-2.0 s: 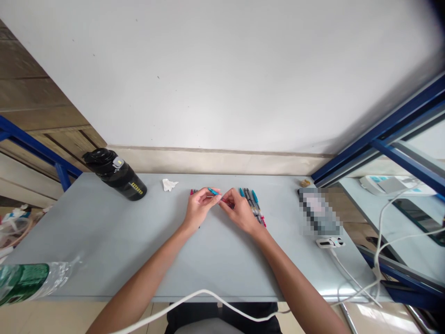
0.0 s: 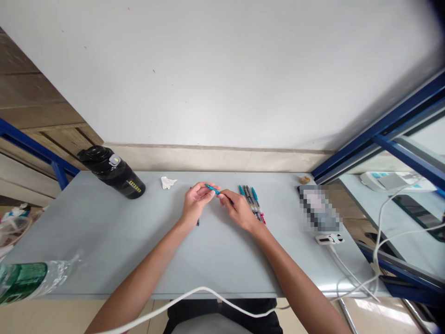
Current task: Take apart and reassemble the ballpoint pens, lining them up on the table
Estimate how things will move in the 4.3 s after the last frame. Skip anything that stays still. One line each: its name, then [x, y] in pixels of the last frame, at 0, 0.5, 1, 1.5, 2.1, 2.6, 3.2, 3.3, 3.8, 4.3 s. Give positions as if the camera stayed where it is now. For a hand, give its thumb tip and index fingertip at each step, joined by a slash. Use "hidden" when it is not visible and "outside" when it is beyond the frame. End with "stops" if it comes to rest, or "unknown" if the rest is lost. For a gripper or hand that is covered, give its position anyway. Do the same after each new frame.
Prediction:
blue ballpoint pen: [220, 193] [220, 193] [220, 194] [226, 191] [238, 186] [257, 196] [234, 186] [225, 192] [201, 206] [201, 209]
left hand: [215, 192]/[214, 187] [215, 192]/[214, 186] [216, 191]/[214, 188] [210, 185]/[213, 185] [223, 198]/[224, 191] [206, 184]/[208, 188] [190, 176]/[194, 181] stops
right hand: [220, 196]/[219, 202] [220, 197]/[219, 199] [220, 196]/[223, 207] [226, 188]/[225, 193] [250, 174]/[242, 183] [268, 179]/[267, 194] [240, 181]/[228, 186] [223, 193]/[216, 191] [202, 226]/[198, 206] [215, 209]/[213, 203]

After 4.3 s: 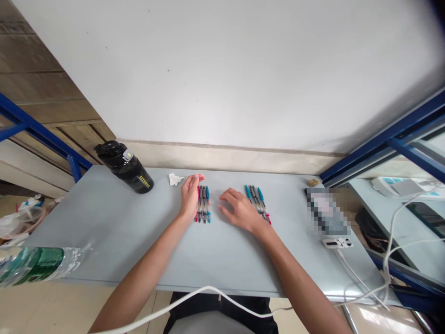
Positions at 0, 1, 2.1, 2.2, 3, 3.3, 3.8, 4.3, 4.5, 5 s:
blue ballpoint pen: [251, 200] [248, 188] [227, 196] [227, 196] [224, 193] [228, 197] [227, 196] [229, 194] [232, 194] [218, 188]
left hand: [197, 174]/[202, 177] [209, 195]/[216, 183] [221, 188]/[225, 183] [221, 189]/[225, 182] [223, 190]/[220, 183] [225, 189]/[223, 178] unknown
right hand: [221, 206]/[219, 201] [245, 187]/[246, 187] [227, 190]/[224, 205] [227, 191]/[224, 205] [222, 196]/[222, 199] [226, 193]/[224, 202] [226, 195]/[224, 200] [228, 195]/[226, 199] [230, 190]/[224, 197] [227, 193]/[224, 197]

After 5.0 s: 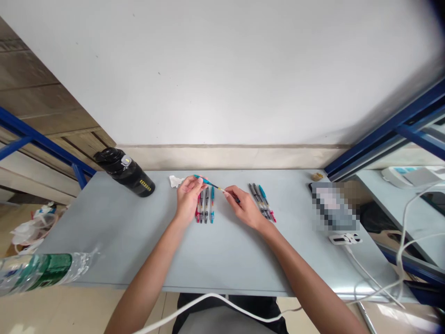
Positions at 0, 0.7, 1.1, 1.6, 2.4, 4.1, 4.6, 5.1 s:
blue ballpoint pen: [217, 188] [217, 187] [217, 187] [218, 188] [225, 193] [204, 189] stops
left hand: [203, 179]/[202, 180] [194, 178]/[193, 177] [191, 177]/[189, 176] [201, 180]/[200, 179] [218, 190]/[217, 187] [204, 184]/[212, 189] stops

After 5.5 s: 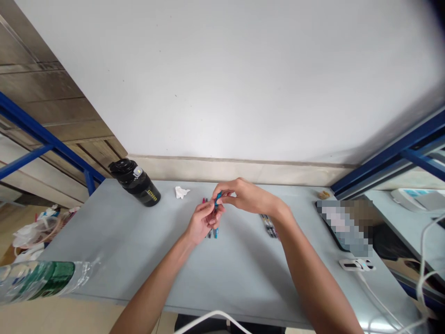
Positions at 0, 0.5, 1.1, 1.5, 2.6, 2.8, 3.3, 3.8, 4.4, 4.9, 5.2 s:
blue ballpoint pen: [213, 209] [218, 201] [220, 209] [233, 209] [192, 206] [192, 208] [196, 209] [218, 218] [230, 220] [221, 220] [219, 221]
left hand: [216, 204]/[222, 210] [222, 204]/[224, 205] [229, 213]/[229, 213] [234, 214]/[235, 211] [180, 189]/[183, 206] [178, 193]/[181, 208] [183, 195]/[185, 209] [218, 222]/[221, 230] [220, 207]/[226, 212] [220, 210]/[222, 205] [218, 212]/[223, 206]
right hand: [222, 199]/[214, 203] [222, 198]/[230, 202] [222, 209]/[229, 207] [241, 195]/[246, 197] [230, 204]/[228, 212] [229, 205]/[229, 213] [228, 206]/[226, 213] [226, 208]/[222, 217] [226, 215]/[224, 209] [231, 211]/[225, 203] [256, 205]/[259, 204]

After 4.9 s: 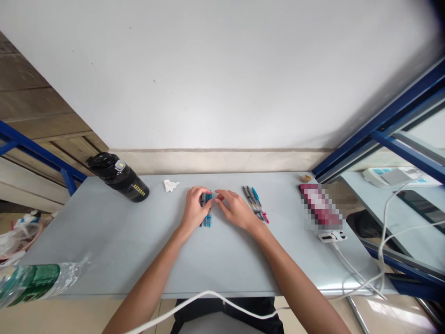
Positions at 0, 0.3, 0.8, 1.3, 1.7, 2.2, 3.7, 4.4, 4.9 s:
gray ballpoint pen: [251, 204] [252, 204] [245, 197] [235, 190] [222, 199] [228, 187] [226, 190] [227, 192] [223, 191]
left hand: [210, 199]/[211, 195] [208, 202]/[212, 196] [209, 198]/[212, 195] [209, 193]/[209, 190] [207, 190]/[211, 188] [212, 192]/[212, 191] [210, 194]/[211, 207] [213, 192]/[200, 209] [206, 189]/[211, 189]
right hand: [220, 200]/[214, 193] [244, 192]/[247, 191] [240, 191]/[242, 192] [232, 183]/[232, 187] [218, 197]/[216, 202] [240, 177]/[232, 182] [237, 183]/[232, 190] [236, 184]/[235, 192] [226, 188]/[228, 196]

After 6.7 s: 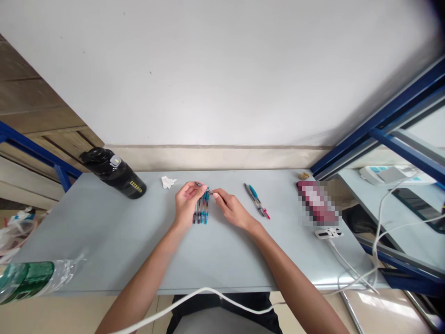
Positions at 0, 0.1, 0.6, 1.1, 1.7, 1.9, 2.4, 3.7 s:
left hand: [206, 187]/[202, 186] [206, 187]/[202, 185] [207, 188]/[206, 184] [199, 182]/[196, 185] [190, 179]/[190, 182] [196, 181]/[195, 184] [191, 179]/[190, 183] [212, 192]/[209, 185]

